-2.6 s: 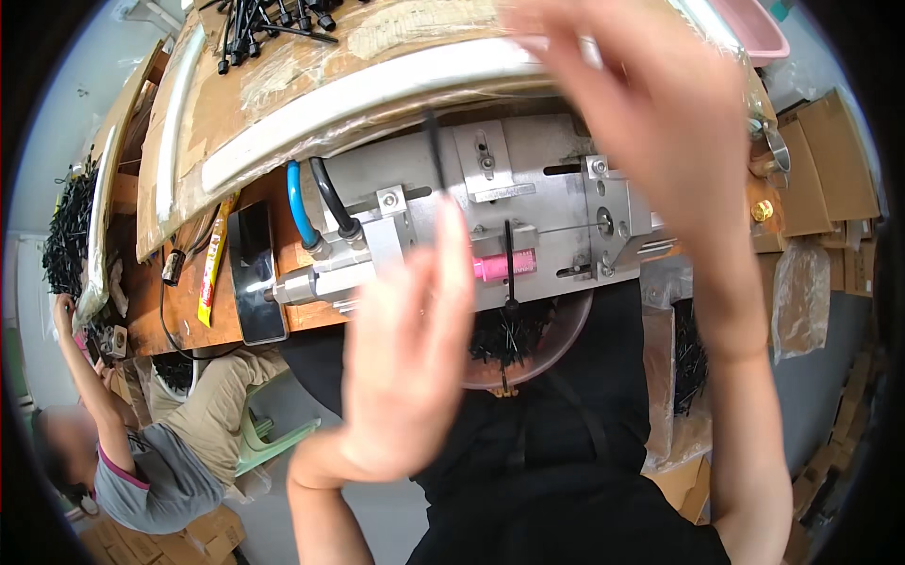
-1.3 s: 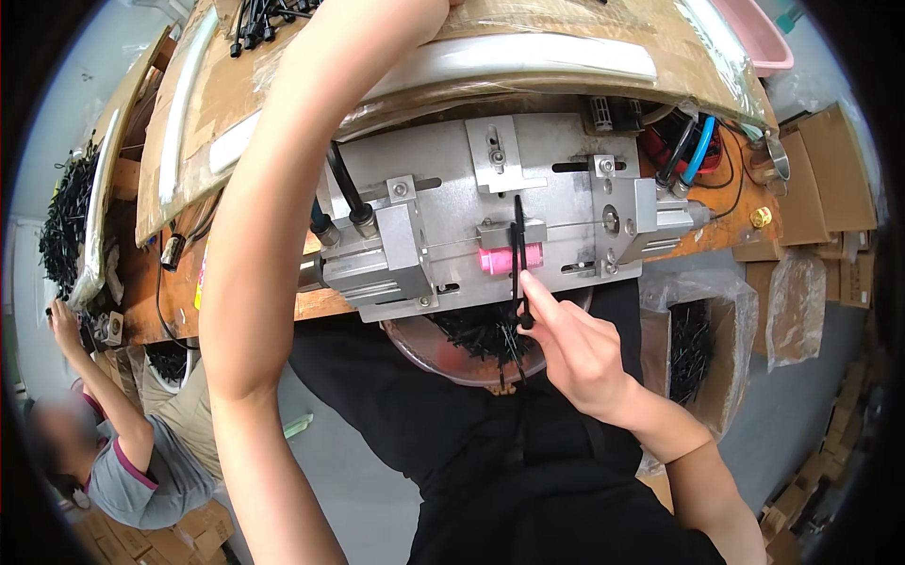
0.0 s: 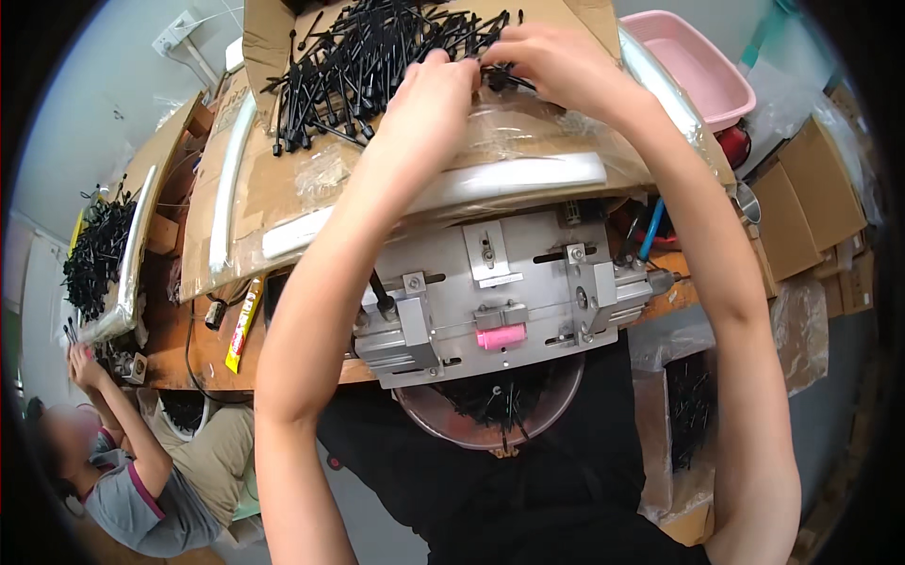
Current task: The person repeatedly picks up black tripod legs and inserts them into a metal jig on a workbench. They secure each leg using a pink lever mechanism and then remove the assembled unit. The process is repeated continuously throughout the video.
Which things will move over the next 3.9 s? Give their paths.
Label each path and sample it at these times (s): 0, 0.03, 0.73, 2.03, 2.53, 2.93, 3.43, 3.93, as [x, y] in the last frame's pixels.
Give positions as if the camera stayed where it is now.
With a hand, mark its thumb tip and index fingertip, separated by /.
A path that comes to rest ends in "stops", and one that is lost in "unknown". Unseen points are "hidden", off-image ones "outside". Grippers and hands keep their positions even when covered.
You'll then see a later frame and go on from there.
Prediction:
black tripod leg: [512, 79] [506, 80] hidden [499, 325] [499, 325] hidden hidden hidden
black tripod leg: hidden hidden [498, 124] [489, 124] [422, 188] [509, 318] [511, 343] hidden
black tripod leg: hidden hidden hidden hidden hidden [682, 126] [519, 333] [506, 325]
left hand: [468, 118]/[480, 95] [465, 103]/[472, 88] [490, 389]/[502, 332] [440, 137]/[458, 116] [411, 288]/[422, 206] [510, 379]/[511, 330] [499, 395]/[492, 335] [419, 260]/[444, 220]
right hand: [529, 76]/[508, 67] [507, 75]/[485, 68] [643, 25]/[614, 10] [568, 225]/[558, 185] [598, 45]/[602, 41] [719, 155]/[697, 125] [525, 387]/[521, 338] [551, 307]/[536, 256]

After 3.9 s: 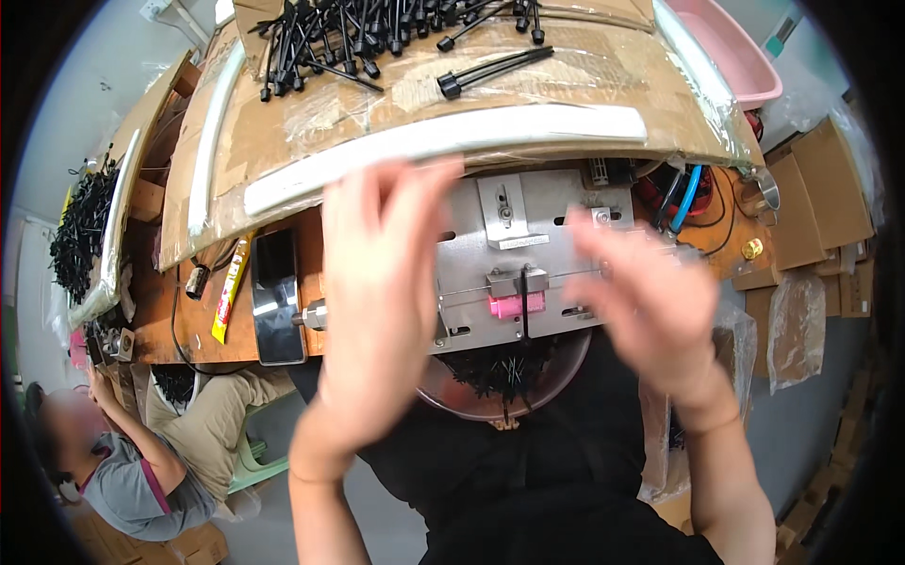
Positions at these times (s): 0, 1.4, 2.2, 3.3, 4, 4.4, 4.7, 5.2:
black tripod leg: hidden [589, 336] [531, 305] hidden hidden hidden hidden hidden
black tripod leg: [498, 71] [498, 71] [522, 67] hidden hidden hidden hidden hidden
black tripod leg: hidden [612, 87] [606, 70] [516, 301] hidden hidden hidden hidden
black tripod leg: hidden hidden hidden [555, 71] [522, 293] [514, 300] hidden hidden
black tripod leg: hidden hidden hidden hidden hidden [603, 256] [521, 302] [524, 304]
black tripod leg: [346, 76] [346, 76] [346, 76] [346, 76] [346, 76] [346, 76] [329, 60] [395, 100]
left hand: [419, 216]/[452, 166] [497, 317]/[533, 244] [467, 104]/[503, 87] [554, 91]/[571, 64] [511, 372]/[530, 309] [456, 285]/[491, 209] [337, 70]/[335, 47] [336, 152]/[363, 101]
right hand: [577, 279]/[568, 217] [576, 352]/[591, 300] [536, 26]/[545, 16] [520, 363]/[521, 312] [570, 18]/[567, 10] [608, 320]/[605, 257] [525, 364]/[524, 320] [629, 29]/[645, 14]

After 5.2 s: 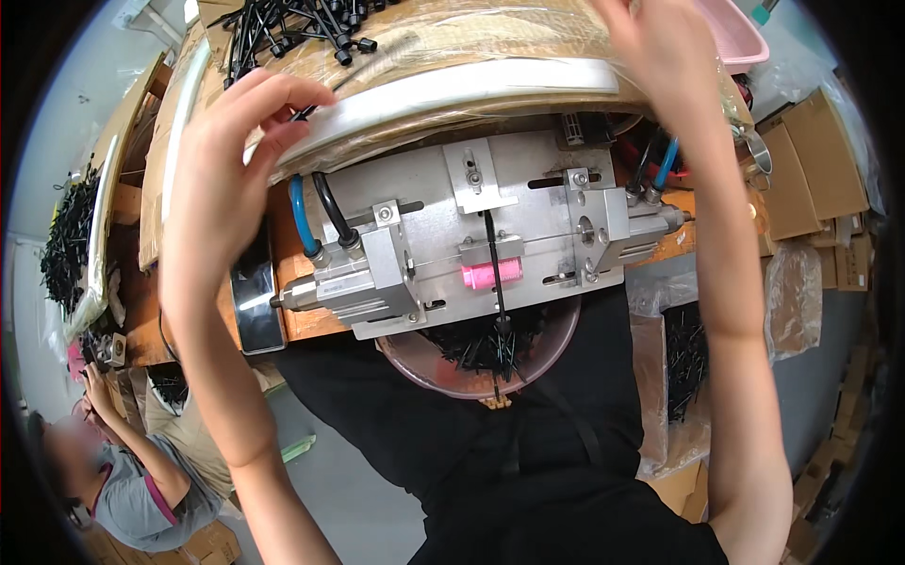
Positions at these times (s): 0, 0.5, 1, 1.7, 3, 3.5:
black tripod leg: [353, 75] [500, 255] [503, 280] hidden hidden hidden
black tripod leg: hidden hidden [515, 267] [489, 291] hidden hidden
left hand: [300, 130]/[322, 78] [510, 336]/[509, 274] [486, 352]/[481, 283] [353, 175]/[341, 117] outside [489, 335]/[500, 267]
right hand: outside outside [517, 338]/[525, 286] [492, 91]/[454, 56] unknown

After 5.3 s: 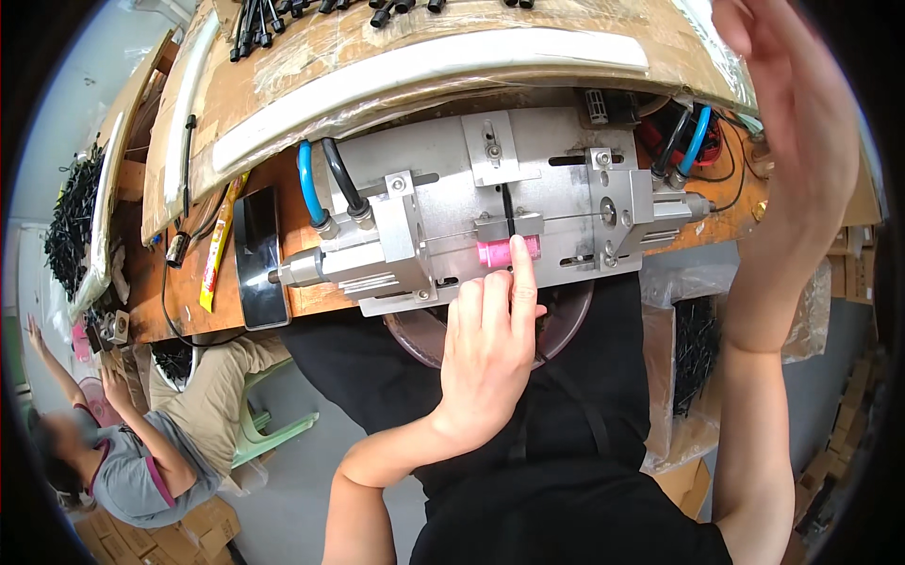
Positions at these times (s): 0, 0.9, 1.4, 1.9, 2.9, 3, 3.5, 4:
black tripod leg: hidden hidden hidden hidden [436, 27] [383, 26] [451, 152] [516, 222]
left hand: [530, 305]/[517, 237] [459, 253]/[469, 154] outside [508, 321]/[508, 257] [427, 25]/[436, 14] [418, 46]/[422, 33] [459, 266]/[467, 202] [509, 312]/[518, 245]

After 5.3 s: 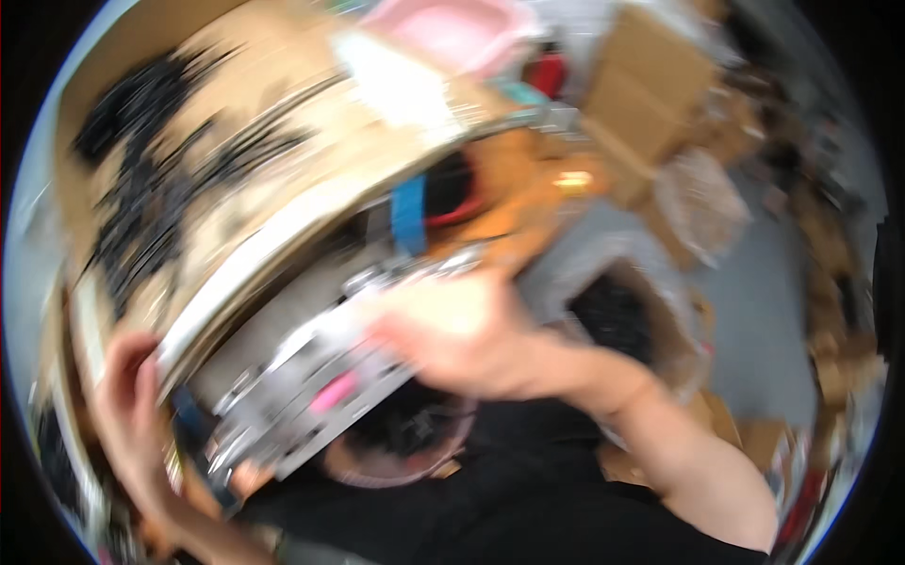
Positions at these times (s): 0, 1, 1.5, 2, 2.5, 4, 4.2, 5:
black tripod leg: hidden [344, 151] [345, 387] [321, 413] hidden hidden hidden hidden
black tripod leg: [119, 412] [119, 412] [119, 412] [119, 412] [128, 391] [331, 376] [346, 381] hidden
black tripod leg: hidden hidden hidden hidden hidden [381, 250] [369, 373] hidden
left hand: [147, 367]/[145, 347] [379, 431]/[348, 381] [373, 463]/[325, 415] [114, 417]/[94, 399] [111, 370]/[103, 371] [370, 442]/[336, 393] [249, 294]/[221, 254] [375, 447]/[345, 396]
right hand: [373, 347]/[361, 319] [415, 168]/[388, 136] [391, 428]/[352, 395] [347, 391]/[299, 367] [213, 210]/[212, 208] [413, 342]/[387, 300] [407, 416]/[370, 386] [241, 170]/[217, 142]

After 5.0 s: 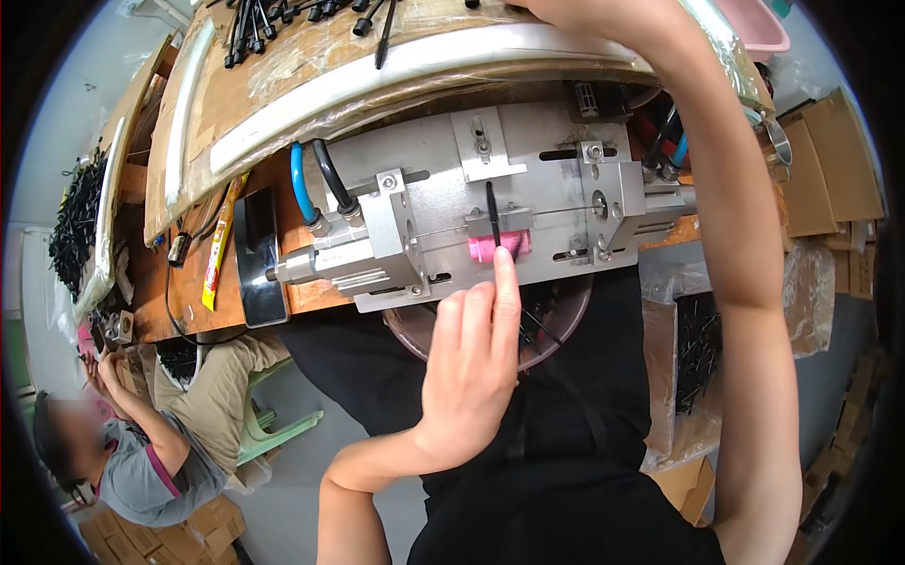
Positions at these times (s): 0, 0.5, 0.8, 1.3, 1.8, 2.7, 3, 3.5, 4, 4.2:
black tripod leg: [495, 226] [493, 237] [492, 245] [492, 245] [492, 245] hidden hidden hidden hidden hidden
black tripod leg: hidden hidden [496, 157] [588, 134] outside hidden hidden hidden hidden hidden
black tripod leg: hidden hidden hidden [421, 41] [398, 67] [504, 234] hidden hidden hidden hidden
black tripod leg: hidden hidden hidden hidden hidden [548, 232] [497, 239] [489, 240] hidden hidden
black tripod leg: hidden hidden hidden hidden hidden hidden hidden hidden [477, 228] [497, 227]
left hand: [486, 324]/[501, 251] [485, 213]/[492, 121] [439, 28]/[416, 6] [369, 45]/[390, 22] [430, 79]/[387, 60] [457, 167]/[466, 101] [394, 34]/[387, 22] outside [477, 321]/[481, 252] [493, 309]/[500, 243]
right hand: outside [559, 126]/[554, 84] [539, 144]/[536, 119] [557, 139]/[537, 121] outside [540, 306]/[548, 237] [498, 306]/[494, 243] outside outside outside

